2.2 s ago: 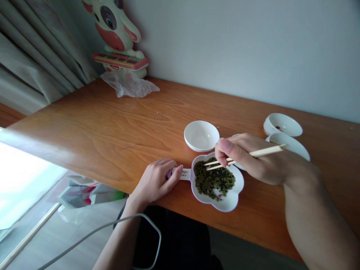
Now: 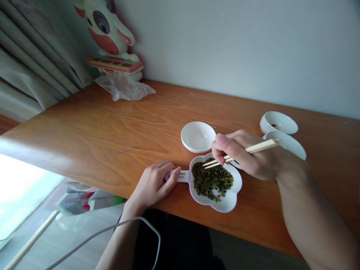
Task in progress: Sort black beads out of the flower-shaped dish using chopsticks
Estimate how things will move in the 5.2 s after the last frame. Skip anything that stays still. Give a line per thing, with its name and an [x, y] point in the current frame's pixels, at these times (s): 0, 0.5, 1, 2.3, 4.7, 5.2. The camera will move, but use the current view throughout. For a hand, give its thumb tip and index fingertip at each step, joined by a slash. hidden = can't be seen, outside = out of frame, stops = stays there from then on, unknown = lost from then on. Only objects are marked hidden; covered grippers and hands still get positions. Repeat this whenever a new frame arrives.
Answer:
pair of wooden chopsticks: [242, 154] [248, 153] [242, 154] [242, 154] [324, 127] [316, 136]
right hand: [215, 143]/[226, 165] [221, 141]/[231, 166] [215, 144]/[228, 165] [214, 145]/[228, 165] [334, 104]/[296, 138] [271, 117]/[259, 151]

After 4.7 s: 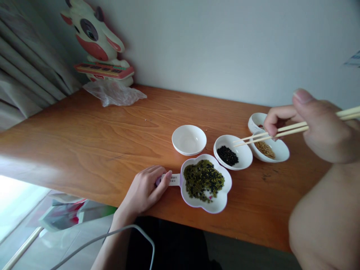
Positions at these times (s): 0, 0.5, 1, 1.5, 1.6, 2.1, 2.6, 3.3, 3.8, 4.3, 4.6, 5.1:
pair of wooden chopsticks: [297, 127] [286, 136] [231, 152] [222, 151] [226, 150] [222, 155] [219, 154] [218, 153] [227, 152] [222, 154] stops
right hand: [302, 107]/[276, 138] [248, 120]/[243, 152] [205, 163]/[222, 165] [199, 155]/[219, 168] [201, 151]/[221, 168] [195, 154]/[219, 166] [193, 153]/[215, 167] [192, 159]/[214, 164] [200, 152]/[216, 167] [197, 151]/[213, 167] stops

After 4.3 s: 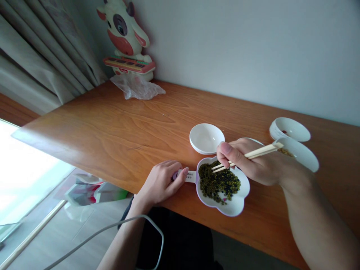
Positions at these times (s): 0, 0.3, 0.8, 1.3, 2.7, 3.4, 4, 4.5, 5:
pair of wooden chopsticks: [247, 157] [248, 155] [249, 157] [250, 157] [314, 140] [357, 129] [253, 152] [247, 150] [246, 151]
right hand: [221, 150]/[234, 168] [221, 148]/[233, 168] [221, 149]/[232, 168] [221, 147]/[232, 167] [274, 123]/[271, 157] [320, 108]/[300, 145] [229, 142]/[239, 166] [225, 143]/[234, 163] [223, 143]/[235, 164]

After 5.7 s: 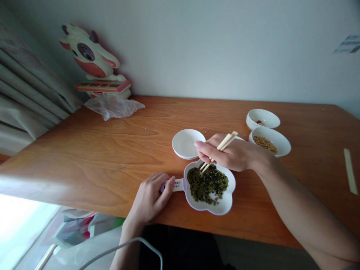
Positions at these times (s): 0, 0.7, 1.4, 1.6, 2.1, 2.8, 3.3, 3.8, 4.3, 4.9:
pair of wooden chopsticks: [219, 150] [221, 149] [219, 151] [219, 151] [220, 150] [220, 151] [217, 153] [221, 150] [295, 113] [259, 136]
right hand: [196, 148]/[212, 164] [197, 147]/[215, 164] [196, 149]/[215, 164] [195, 149]/[214, 164] [195, 147]/[213, 165] [194, 147]/[213, 166] [192, 150]/[211, 167] [195, 148]/[213, 165] [255, 103]/[261, 135] [221, 128]/[234, 155]

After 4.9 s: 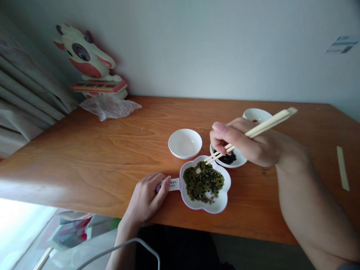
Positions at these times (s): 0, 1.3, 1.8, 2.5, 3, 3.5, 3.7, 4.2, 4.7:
pair of wooden chopsticks: [250, 135] [215, 149] [216, 148] [213, 150] [218, 146] [281, 111] [280, 111] [243, 133] [217, 147]
right hand: [213, 127]/[227, 154] [191, 145]/[211, 163] [190, 146]/[210, 163] [188, 148]/[208, 164] [192, 143]/[211, 162] [247, 102]/[253, 132] [245, 104]/[252, 131] [209, 128]/[225, 151] [193, 146]/[210, 162]

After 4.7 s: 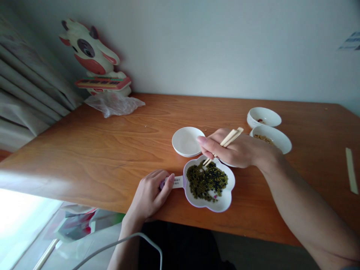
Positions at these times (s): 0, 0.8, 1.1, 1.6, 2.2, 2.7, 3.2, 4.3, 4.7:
pair of wooden chopsticks: [223, 145] [220, 147] [220, 145] [225, 143] [302, 106] [298, 116] [225, 142] [221, 144] [224, 143]
right hand: [198, 143]/[215, 160] [195, 143]/[215, 160] [195, 142]/[213, 160] [200, 139]/[218, 158] [264, 94]/[267, 131] [255, 100]/[258, 142] [201, 136]/[218, 157] [197, 139]/[215, 159] [199, 138]/[216, 159]

